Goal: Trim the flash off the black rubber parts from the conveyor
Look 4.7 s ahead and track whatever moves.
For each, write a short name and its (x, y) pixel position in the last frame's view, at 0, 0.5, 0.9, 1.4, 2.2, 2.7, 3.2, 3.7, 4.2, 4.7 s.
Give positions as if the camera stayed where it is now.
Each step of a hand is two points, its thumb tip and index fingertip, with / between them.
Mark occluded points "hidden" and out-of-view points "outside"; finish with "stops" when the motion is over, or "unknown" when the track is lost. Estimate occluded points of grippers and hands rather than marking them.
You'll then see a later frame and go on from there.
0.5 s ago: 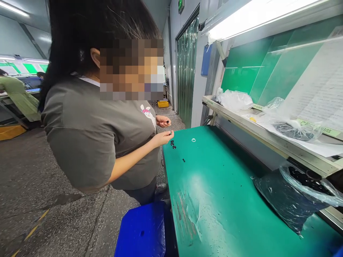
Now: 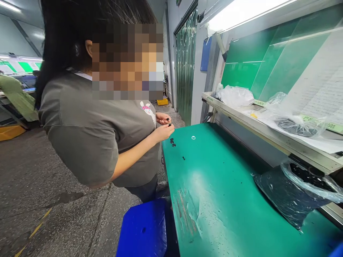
left hand: (170, 114)/(173, 117) outside outside outside outside outside outside outside outside outside

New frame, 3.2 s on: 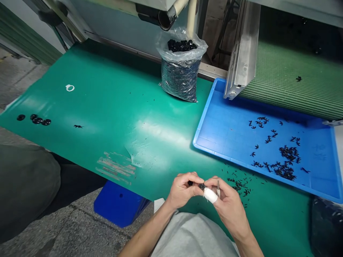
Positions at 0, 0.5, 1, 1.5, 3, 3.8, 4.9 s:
thin metal trimming knife: (219, 188) (219, 189) (220, 184) (221, 184) (225, 187) (225, 198) (230, 197)
small black rubber part: (202, 186) (203, 186) (204, 182) (206, 180) (210, 183) (210, 184) (215, 186)
small black rubber part: (190, 183) (192, 182) (194, 178) (196, 175) (201, 178) (213, 172) (216, 172)
left hand: (204, 194)/(204, 184) (204, 193)/(205, 183) (206, 189)/(206, 180) (209, 188)/(208, 175) (210, 186)/(212, 179) (211, 170)/(213, 168) (215, 169)/(216, 170)
right hand: (206, 191)/(204, 190) (207, 189)/(205, 190) (208, 186)/(208, 187) (209, 183)/(209, 184) (214, 186)/(211, 186) (216, 191)/(209, 181) (222, 192)/(215, 186)

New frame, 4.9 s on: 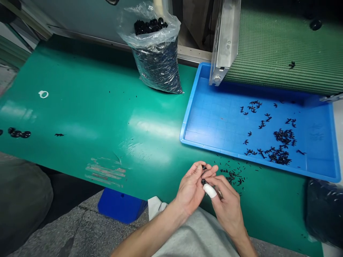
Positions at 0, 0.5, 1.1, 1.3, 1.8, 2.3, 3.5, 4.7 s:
thin metal trimming knife: (219, 193) (218, 189) (226, 197) (226, 197) (227, 198) (229, 199) hidden hidden
small black rubber part: (204, 182) (204, 181) (208, 184) (208, 183) (208, 184) (210, 184) (222, 209) (213, 188)
small black rubber part: (204, 168) (204, 165) (199, 171) (199, 171) (199, 173) (202, 173) hidden (204, 188)
left hand: (202, 165)/(204, 165) (201, 162)/(202, 164) (195, 168)/(198, 168) (194, 171)/(198, 169) (194, 172)/(199, 171) (200, 171)/(202, 171) (221, 211)/(219, 200) (216, 190)/(211, 184)
right hand: (212, 188)/(204, 183) (212, 185)/(205, 181) (215, 189)/(209, 184) (216, 188)/(209, 185) (215, 189)/(210, 185) (219, 191)/(212, 186) (240, 230)/(224, 209) (219, 196)/(211, 194)

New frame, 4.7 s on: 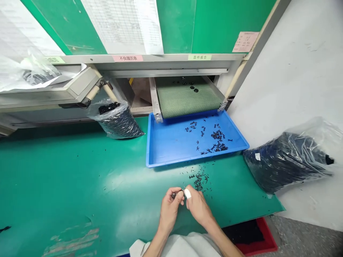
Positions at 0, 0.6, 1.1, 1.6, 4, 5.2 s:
small black rubber part: (182, 193) (186, 190) (195, 190) (199, 180) hidden hidden
left hand: (181, 191)/(180, 191) (186, 187)/(186, 185) (194, 189)/(197, 186) (201, 178)/(199, 175) (147, 102)/(152, 104) (181, 85)/(180, 85)
right hand: (190, 198)/(184, 200) (202, 192)/(193, 187) (201, 195)/(192, 193) (218, 195)/(210, 180) unknown

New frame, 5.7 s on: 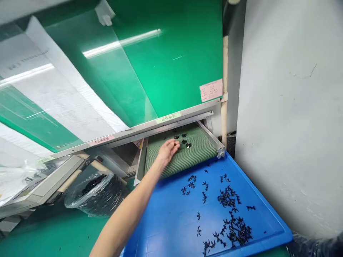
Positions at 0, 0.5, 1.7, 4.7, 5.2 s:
small black rubber part: (176, 144) (174, 248) outside hidden hidden
left hand: (175, 142)/(176, 141) (169, 246)/(174, 237) outside outside outside

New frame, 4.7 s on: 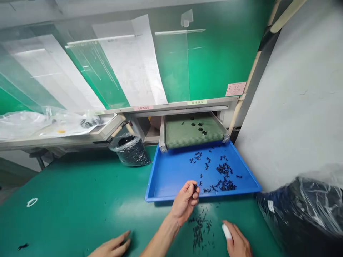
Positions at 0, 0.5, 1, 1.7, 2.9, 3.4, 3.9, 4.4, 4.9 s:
thin metal trimming knife: hidden (219, 250) (209, 251) (208, 247) hidden hidden hidden hidden outside
small black rubber part: (195, 188) (187, 221) (177, 228) (176, 230) (167, 243) (150, 230) (116, 252) hidden hidden
small black rubber part: hidden (126, 245) (126, 245) (126, 245) (126, 245) (126, 245) (126, 245) (125, 247) (141, 240)
left hand: (193, 183)/(195, 183) (185, 217)/(192, 217) (173, 221)/(182, 223) (173, 224)/(179, 230) (167, 234)/(171, 240) (147, 236)/(150, 225) (116, 248)/(123, 247) (129, 248)/(129, 247) (137, 234)/(142, 241)

